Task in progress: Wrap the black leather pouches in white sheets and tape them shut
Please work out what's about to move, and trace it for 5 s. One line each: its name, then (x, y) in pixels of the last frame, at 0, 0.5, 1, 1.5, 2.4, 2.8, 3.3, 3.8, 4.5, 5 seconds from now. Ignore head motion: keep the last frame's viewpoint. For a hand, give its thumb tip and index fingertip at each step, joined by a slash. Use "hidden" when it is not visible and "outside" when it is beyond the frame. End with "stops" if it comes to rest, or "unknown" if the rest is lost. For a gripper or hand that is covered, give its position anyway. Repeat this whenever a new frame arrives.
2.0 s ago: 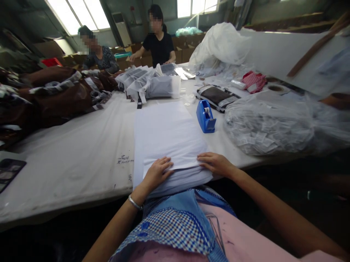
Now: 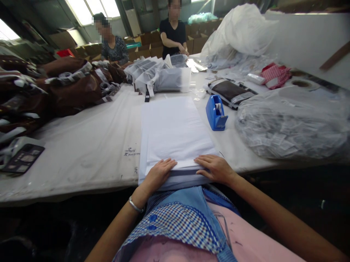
left hand: (168, 171)/(177, 163) (166, 165)/(175, 160) (166, 168)/(174, 163) (168, 167)/(174, 162) (165, 169)/(173, 164) (168, 178)/(175, 171) (184, 148)/(187, 139) (187, 152)/(189, 142) unknown
right hand: (197, 171)/(194, 161) (204, 161)/(193, 158) (196, 170)/(190, 161) (197, 164)/(189, 159) (203, 169)/(189, 161) (204, 169)/(190, 166) (206, 173)/(191, 166) (210, 183)/(200, 175) (203, 171)/(196, 166) (203, 165)/(194, 163)

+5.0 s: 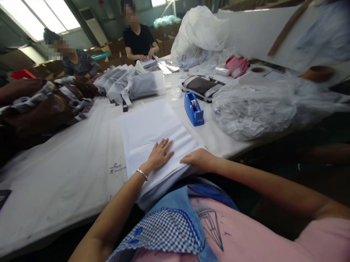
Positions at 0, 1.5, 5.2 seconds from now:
stack of white wrapping sheets: (156, 147) (139, 132) hidden
left hand: (173, 153)/(172, 142) (137, 120)/(150, 130) unknown
right hand: (190, 163)/(181, 163) (171, 114)/(163, 122) unknown

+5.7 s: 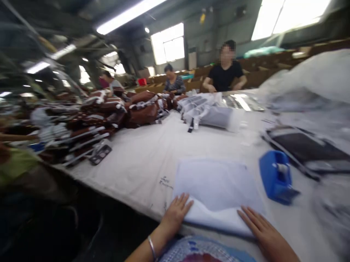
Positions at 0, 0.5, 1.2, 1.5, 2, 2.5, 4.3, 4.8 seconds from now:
stack of white wrapping sheets: (216, 195) (212, 195) (213, 192) (213, 191) (209, 199) (219, 198) hidden hidden
left hand: (182, 213)/(193, 204) (177, 211)/(193, 205) (175, 212)/(194, 204) (179, 215)/(194, 205) (181, 217)/(197, 210) unknown
right hand: (259, 233)/(241, 215) (237, 226)/(228, 208) (209, 186)/(201, 187) (225, 233)/(211, 207) (240, 234)/(229, 219) (238, 243)/(233, 231) unknown

